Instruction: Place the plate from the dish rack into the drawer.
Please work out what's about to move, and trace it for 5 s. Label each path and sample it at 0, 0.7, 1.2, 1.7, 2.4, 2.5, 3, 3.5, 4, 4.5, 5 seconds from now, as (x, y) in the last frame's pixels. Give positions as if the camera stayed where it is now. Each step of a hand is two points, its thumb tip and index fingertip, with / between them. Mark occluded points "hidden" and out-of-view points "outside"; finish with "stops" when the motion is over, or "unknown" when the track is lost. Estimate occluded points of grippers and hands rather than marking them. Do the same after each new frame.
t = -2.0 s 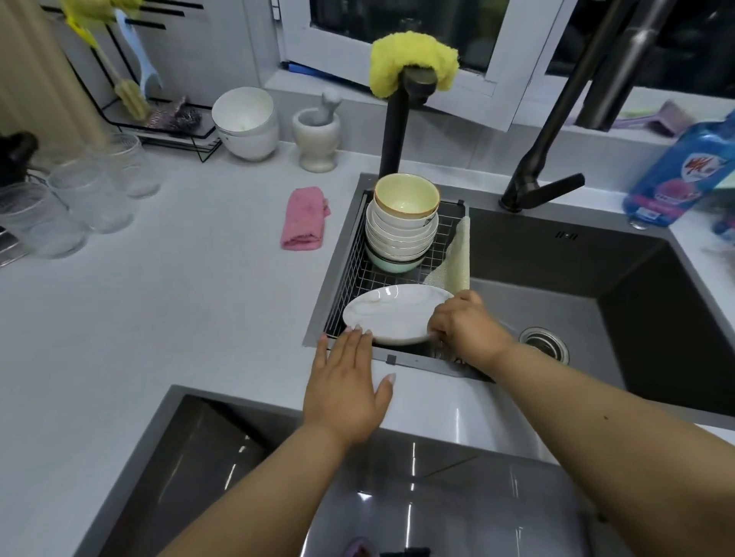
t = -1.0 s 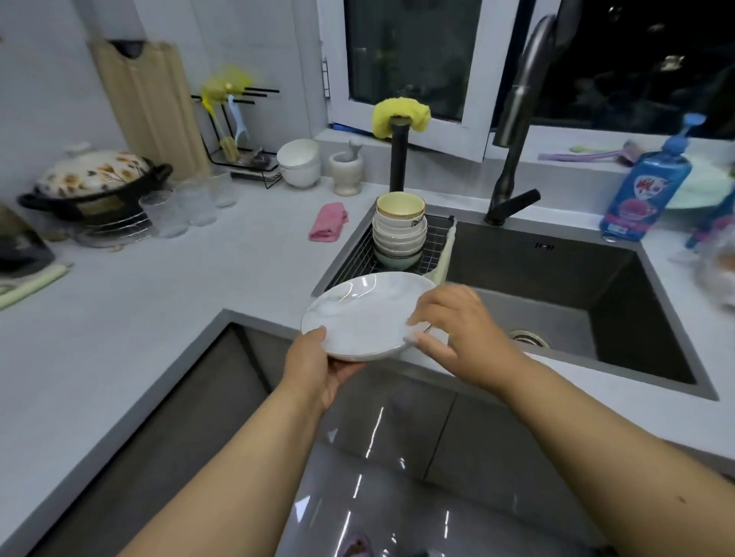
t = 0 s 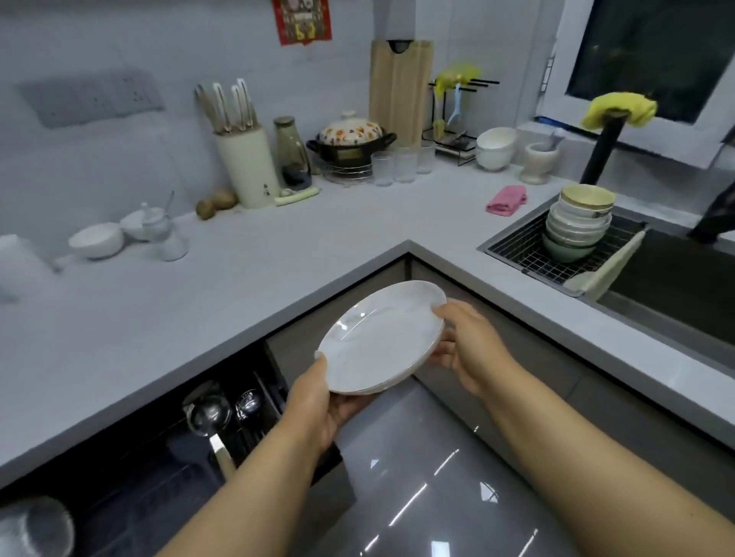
white plate: (381, 336) (148, 493) (77, 541) (56, 534) (53, 540) (54, 541) (61, 534) (56, 528) stops
left hand: (324, 350)/(350, 358) outside outside outside outside outside outside outside (90, 516)/(88, 497) (359, 393)/(350, 377) (477, 323)/(463, 303)
right hand: (432, 310)/(426, 305) (154, 449)/(159, 441) (55, 515)/(84, 488) (20, 519)/(63, 481) outside/(49, 490) outside/(48, 492) (1, 522)/(45, 504) outside/(34, 515) (138, 454)/(154, 447) (399, 360)/(401, 363) (548, 316)/(546, 319)

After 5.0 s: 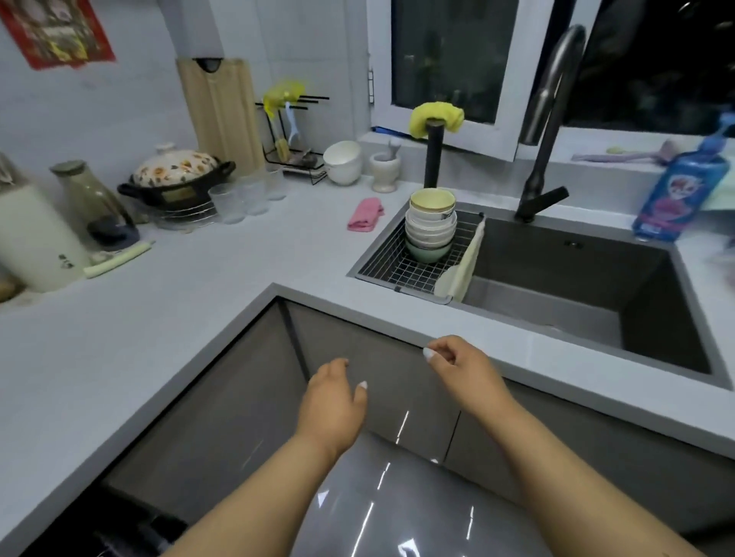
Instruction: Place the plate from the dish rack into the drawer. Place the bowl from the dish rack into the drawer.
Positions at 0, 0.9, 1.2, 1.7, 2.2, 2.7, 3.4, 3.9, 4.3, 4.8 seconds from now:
yellow bowl with orange rim: (433, 202) (433, 202) (432, 201) (428, 197) (413, 192) (362, 259) (204, 423) outside hidden hidden
left hand: (361, 376)/(343, 353) (369, 261)/(358, 247) (368, 257)/(357, 243) (367, 256)/(358, 243) (362, 252)/(356, 245) (342, 257)/(349, 266) (173, 450)/(194, 444) outside unknown
right hand: (426, 349)/(426, 350) (429, 214)/(437, 206) (430, 216)/(431, 217) (426, 203)/(429, 207) (404, 203)/(422, 208) (359, 274)/(382, 272) (231, 389)/(227, 401) outside outside unknown

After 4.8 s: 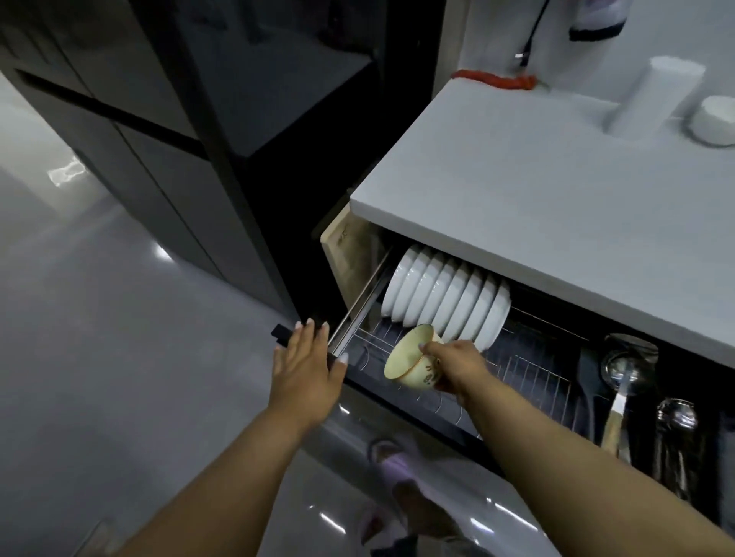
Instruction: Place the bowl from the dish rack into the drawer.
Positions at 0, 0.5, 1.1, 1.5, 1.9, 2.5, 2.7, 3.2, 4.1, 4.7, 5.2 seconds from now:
yellow bowl with orange rim: (415, 357) (382, 358) (363, 360) (363, 359) (371, 356) stops
left hand: (342, 349)/(322, 314) (340, 335)/(327, 310) (340, 340)/(329, 320) (340, 344)/(328, 323) (352, 338)/(338, 317) (506, 365)/(503, 350) (588, 387)/(580, 367) outside outside outside outside
right hand: (418, 347)/(432, 354) (373, 342)/(401, 346) (349, 345)/(382, 348) (361, 334)/(382, 345) (412, 310)/(417, 322) (654, 349)/(660, 339) outside outside unknown

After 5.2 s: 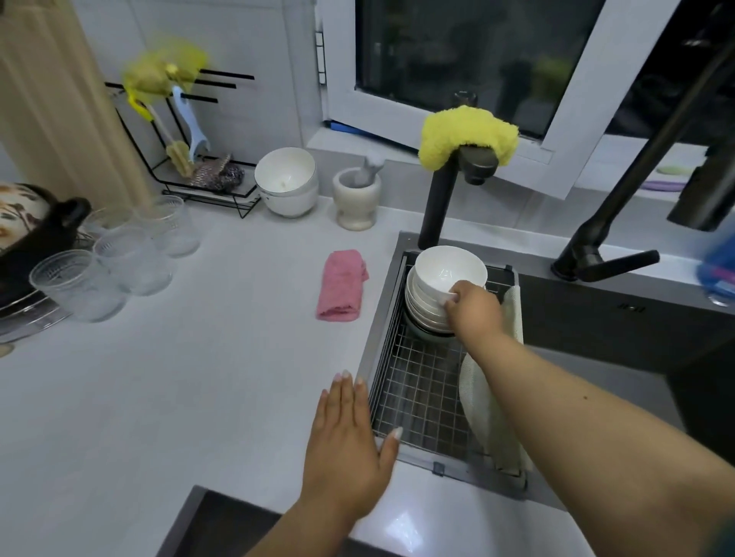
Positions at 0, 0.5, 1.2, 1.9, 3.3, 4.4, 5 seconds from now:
white bowl with dark motif: (449, 274) (464, 290) outside hidden hidden hidden hidden
left hand: (398, 428)/(358, 374) (381, 408)/(349, 372) outside unknown
right hand: (452, 299)/(451, 303) (455, 325)/(486, 326) outside unknown

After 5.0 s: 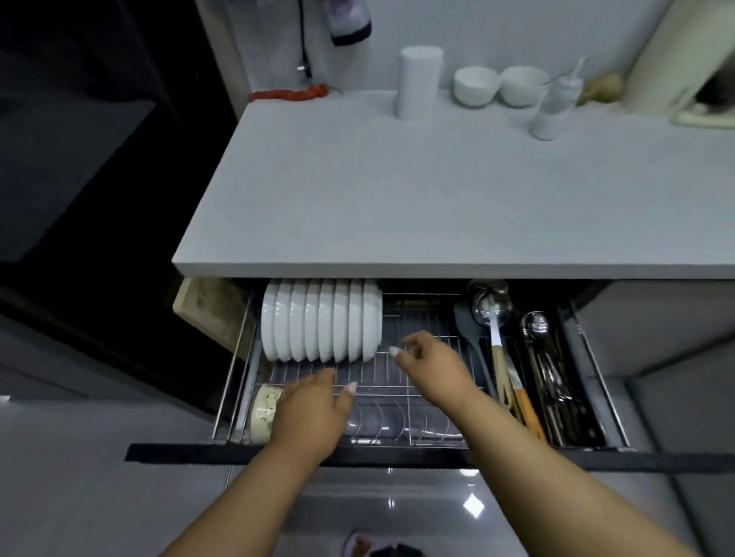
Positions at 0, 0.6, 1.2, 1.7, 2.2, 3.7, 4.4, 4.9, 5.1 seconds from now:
left hand: (352, 380)/(333, 365) (707, 398)/(680, 386) outside outside outside outside outside outside outside
right hand: (394, 346)/(404, 339) outside outside outside outside outside outside outside outside

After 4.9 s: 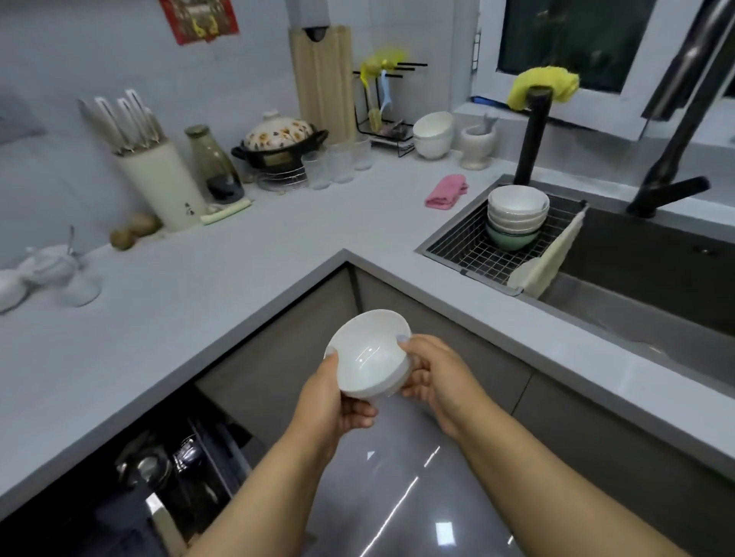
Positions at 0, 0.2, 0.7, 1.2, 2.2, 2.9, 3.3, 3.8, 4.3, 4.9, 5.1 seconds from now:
plain white bowl: (370, 354) (329, 376) (61, 549) outside outside outside outside outside outside hidden hidden
left hand: (336, 348)/(366, 369) (285, 373)/(320, 398) outside outside outside outside outside outside outside (246, 456)/(243, 464) (321, 411)/(315, 424)
right hand: (395, 341)/(393, 344) (354, 355)/(354, 361) (83, 503)/(94, 504) outside outside outside outside outside outside (302, 395)/(315, 388) (382, 366)/(390, 361)

